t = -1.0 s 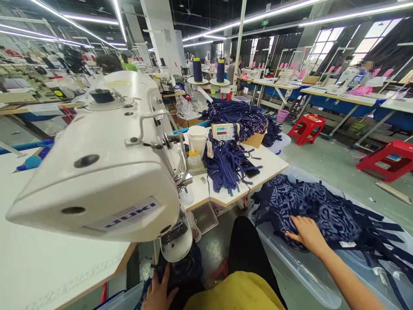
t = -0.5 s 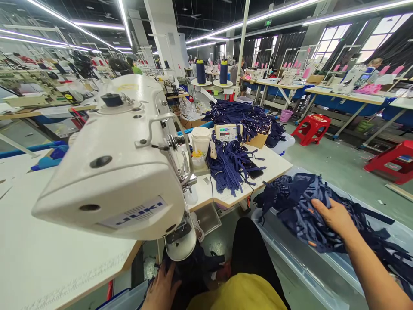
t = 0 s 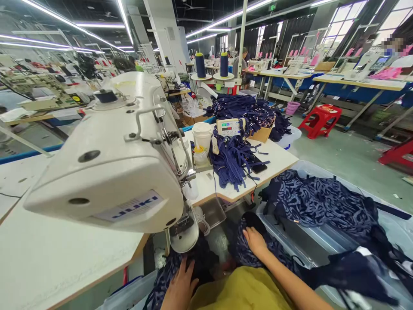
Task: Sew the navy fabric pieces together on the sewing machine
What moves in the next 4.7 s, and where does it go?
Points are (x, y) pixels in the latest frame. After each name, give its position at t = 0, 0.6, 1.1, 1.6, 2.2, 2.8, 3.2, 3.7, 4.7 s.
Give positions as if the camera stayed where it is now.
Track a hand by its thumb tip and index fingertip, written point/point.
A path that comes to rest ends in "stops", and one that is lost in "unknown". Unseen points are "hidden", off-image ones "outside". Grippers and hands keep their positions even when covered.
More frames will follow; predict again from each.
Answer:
navy patterned garment: (261, 245) (254, 251) (246, 255) (267, 257) (231, 255) (196, 294) (206, 273) (210, 266) (209, 267)
navy patterned garment: (184, 265) (165, 292) stops
left hand: (191, 279)/(193, 261) (231, 257)/(246, 271) unknown
right hand: (243, 231)/(244, 228) (254, 233)/(255, 239) (257, 255)/(254, 235) (289, 240)/(286, 253) (247, 268)/(242, 262) (203, 290)/(199, 292) (202, 243)/(209, 249) (201, 225)/(201, 217) (194, 220)/(194, 225)

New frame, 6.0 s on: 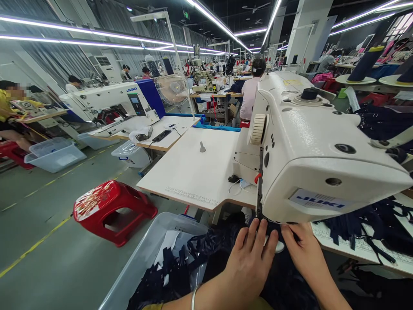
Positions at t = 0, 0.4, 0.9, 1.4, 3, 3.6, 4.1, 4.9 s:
navy patterned garment: (284, 279) (284, 278) (283, 279) (283, 280) (292, 286) (320, 305) (326, 307) (287, 279)
left hand: (270, 251)/(275, 233) (270, 251)/(276, 233) (272, 249)/(270, 230) (271, 247)/(275, 232) (269, 259)/(278, 253) (265, 247)/(286, 243) (266, 247)/(281, 242) (265, 253)/(277, 238)
right hand: (283, 226)/(280, 236) (282, 225)/(276, 229) (280, 223)/(273, 225) (284, 236)/(277, 230) (278, 233)/(281, 233) unknown

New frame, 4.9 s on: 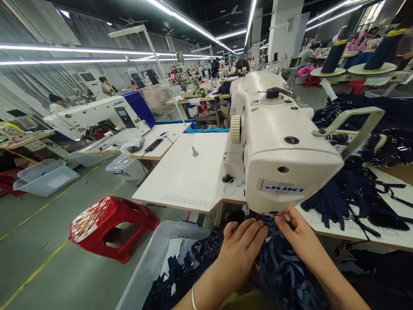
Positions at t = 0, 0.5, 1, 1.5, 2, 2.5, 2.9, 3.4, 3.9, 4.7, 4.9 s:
navy patterned garment: (279, 267) (277, 264) (275, 262) (290, 260) (290, 264) (279, 267) (288, 272) (284, 272) (281, 269) (283, 267) (288, 262)
navy strap with slider: hidden hidden hidden hidden (341, 203) (308, 215) (288, 213) (281, 215) (278, 217) hidden hidden
left hand: (256, 246)/(267, 230) (255, 240)/(264, 225) (254, 239)/(263, 225) (245, 234)/(263, 221) (246, 235)/(265, 224) (260, 259)/(261, 249) (271, 244)/(269, 232) (264, 251)/(274, 240) (263, 249)/(275, 241) (267, 248)/(276, 236) (271, 250)/(275, 232)
right hand: (275, 216)/(276, 217) (273, 214)/(274, 214) (272, 215)/(272, 213) (300, 203)/(297, 208) (337, 196)/(344, 203) (297, 221)/(292, 228) (279, 215)/(277, 216) (273, 217)/(276, 219) (272, 216)/(275, 221) (276, 215)/(274, 217) (273, 210)/(269, 212)

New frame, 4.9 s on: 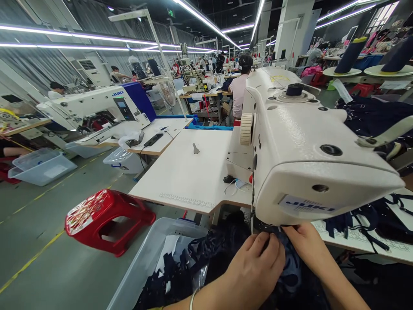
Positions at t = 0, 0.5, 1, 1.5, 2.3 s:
left hand: (277, 263)/(282, 243) (277, 260)/(281, 238) (285, 255)/(279, 232) (285, 253)/(279, 230) (286, 258)/(277, 232)
right hand: (280, 218)/(274, 219) (270, 211)/(266, 205) (269, 209)/(266, 208) (269, 210)/(267, 212) (269, 210)/(265, 206)

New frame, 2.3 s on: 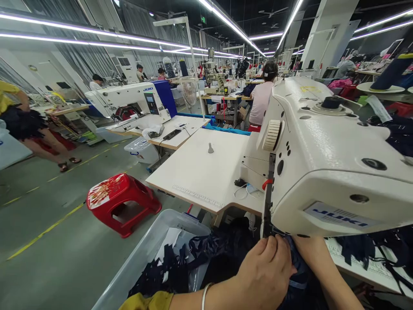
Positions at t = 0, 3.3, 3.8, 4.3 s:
navy patterned garment: (303, 284) outside outside outside
navy strap with slider: hidden (303, 274) (292, 277) hidden
left hand: (296, 270)/(288, 242) (287, 278)/(288, 275) unknown
right hand: (281, 219)/(278, 214) (319, 279)/(313, 278) (296, 285)/(288, 275) (298, 287)/(291, 288)

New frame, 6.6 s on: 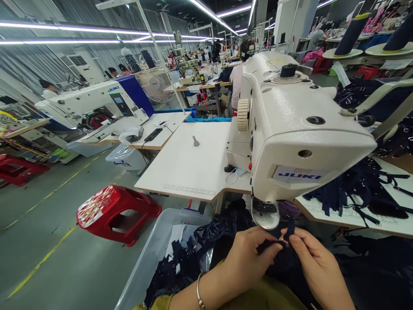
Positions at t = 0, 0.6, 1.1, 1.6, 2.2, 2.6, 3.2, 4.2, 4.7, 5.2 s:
navy patterned garment: (287, 271) (286, 275) (283, 276) (278, 266) (279, 252) (285, 249) (289, 246) (280, 246) (288, 245) (283, 255)
navy strap with slider: (290, 230) (288, 233) (301, 242) (284, 220) (276, 208) hidden hidden hidden hidden hidden
left hand: (284, 248)/(282, 247) (278, 244)/(282, 244) (277, 251)/(278, 244) (267, 236)/(262, 224) (263, 235)/(275, 227) (269, 230)/(273, 218) (272, 227)/(271, 211) (272, 222)/(270, 208) (272, 228)/(273, 218) (255, 255)/(257, 239)
right hand: (288, 238)/(282, 237) (281, 242)/(278, 239) (287, 247)/(286, 251) (277, 228)/(274, 227) (272, 208)/(273, 200) (276, 199)/(271, 198) (273, 193)/(267, 195) unknown

